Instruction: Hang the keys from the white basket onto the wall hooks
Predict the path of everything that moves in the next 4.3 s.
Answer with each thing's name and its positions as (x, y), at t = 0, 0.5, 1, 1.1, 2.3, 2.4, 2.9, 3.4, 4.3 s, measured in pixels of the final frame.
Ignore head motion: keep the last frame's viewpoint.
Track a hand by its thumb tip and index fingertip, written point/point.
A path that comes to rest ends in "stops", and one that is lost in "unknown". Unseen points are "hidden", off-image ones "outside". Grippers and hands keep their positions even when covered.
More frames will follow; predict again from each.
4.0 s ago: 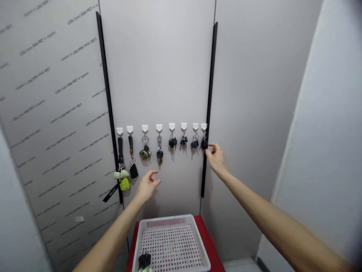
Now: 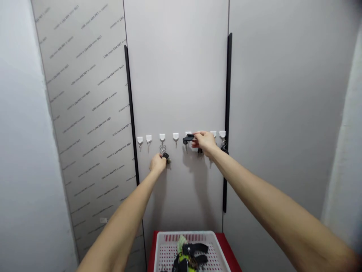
keys with round gold charm: (165, 156) (162, 156) (164, 137) (166, 140) (190, 194) (188, 232) hidden hidden outside
bunch of black-headed keys: (189, 140) (194, 227) hidden hidden hidden hidden hidden hidden hidden
bunch of small black keys: (200, 150) (200, 150) (200, 150) (200, 150) (200, 150) (200, 150) (203, 147) (202, 131) hidden
black keys on large ring: (213, 152) (213, 152) (213, 152) (213, 152) (213, 152) (213, 152) (214, 149) (214, 136) hidden
pair of large black keys: (225, 150) (225, 150) (225, 150) (225, 150) (225, 150) (225, 150) (225, 150) (225, 150) (234, 138)
left hand: (166, 159)/(164, 158) (159, 142)/(160, 137) (160, 128)/(160, 124) (162, 131)/(162, 127) (167, 163)/(170, 159) (177, 176)/(181, 173) (208, 151)/(200, 149) (204, 128)/(202, 131) unknown
right hand: (196, 135)/(193, 134) (198, 217)/(192, 221) (203, 216)/(199, 220) (196, 194)/(193, 196) (177, 183)/(173, 187) (182, 218)/(178, 224) (213, 149)/(215, 147) (215, 130)/(215, 136) (230, 131)/(231, 135)

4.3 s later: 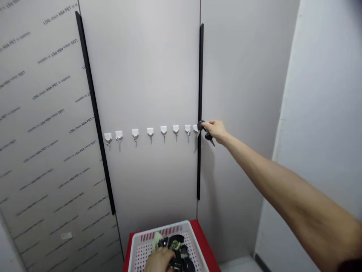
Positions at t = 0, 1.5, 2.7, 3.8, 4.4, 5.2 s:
black lanyard keychain with green charms: (159, 242) (159, 242) (160, 254) (134, 204) (110, 188) (110, 186)
right hand: (202, 125)/(203, 129) (159, 184)/(161, 205) (162, 228)/(162, 227) (130, 165)/(130, 167) (104, 150)/(107, 154) (161, 265)/(160, 257)

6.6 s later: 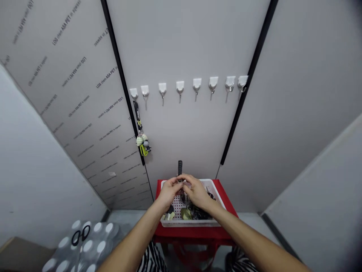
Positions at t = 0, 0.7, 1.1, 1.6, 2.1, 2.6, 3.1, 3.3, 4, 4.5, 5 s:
black key fob with leather strap: (182, 181) (153, 122) (145, 121) (148, 126) stops
keys with round gold charm: (186, 214) (186, 214) (186, 214) (186, 214) (186, 214) (189, 205) (184, 192) (181, 186) (170, 140) (162, 109) (163, 116)
left hand: (184, 182)/(184, 180) (160, 129)/(162, 128) (147, 108)/(151, 113) (153, 134)/(152, 128) (189, 216)/(189, 205) (181, 212)/(184, 211) (186, 180)/(184, 182) (180, 173)/(178, 174) (170, 134)/(172, 133) (157, 103)/(159, 99) (165, 138)/(166, 134)
right hand: (184, 185)/(178, 180) (154, 118)/(154, 116) (142, 97)/(144, 97) (153, 125)/(154, 124) (198, 212)/(194, 203) (198, 203)/(195, 203) (185, 189)/(181, 187) (183, 184)/(179, 185) (172, 127)/(171, 130) (162, 94)/(160, 96) (178, 132)/(175, 130)

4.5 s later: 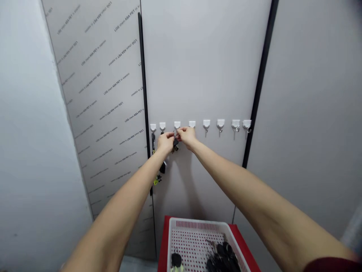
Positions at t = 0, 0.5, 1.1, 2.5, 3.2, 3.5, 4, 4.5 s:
bunch of small black keys: hidden hidden hidden (198, 218) (193, 169) (192, 140) stops
left hand: (173, 138)/(174, 134) (177, 170)/(179, 165) (201, 242)/(203, 242) (197, 218)/(197, 211) (193, 173)/(191, 170) (186, 142)/(184, 141) (186, 159)/(185, 154) (202, 267)/(203, 255)
right hand: (177, 131)/(176, 132) (191, 165)/(188, 163) (216, 252)/(212, 244) (200, 211)/(200, 214) (194, 163)/(196, 166) (194, 135)/(195, 137) (199, 146)/(197, 145) (216, 268)/(206, 258)

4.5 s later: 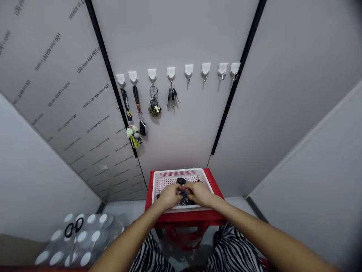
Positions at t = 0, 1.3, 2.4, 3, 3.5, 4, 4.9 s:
black keys with metal clip: (184, 196) (177, 169) (187, 108) (180, 122) (190, 104) (187, 103) (187, 103)
left hand: (180, 198)/(182, 191) (176, 160)/(173, 161) (183, 118)/(182, 113) (181, 100)/(183, 99) (190, 88)/(190, 83) (184, 134)/(186, 130) (172, 185)/(176, 182)
right hand: (191, 197)/(183, 192) (182, 178)/(175, 175) (194, 97)/(195, 101) (185, 104)/(182, 107) (192, 85)/(191, 89) (194, 113)/(191, 110) (192, 187)/(190, 184)

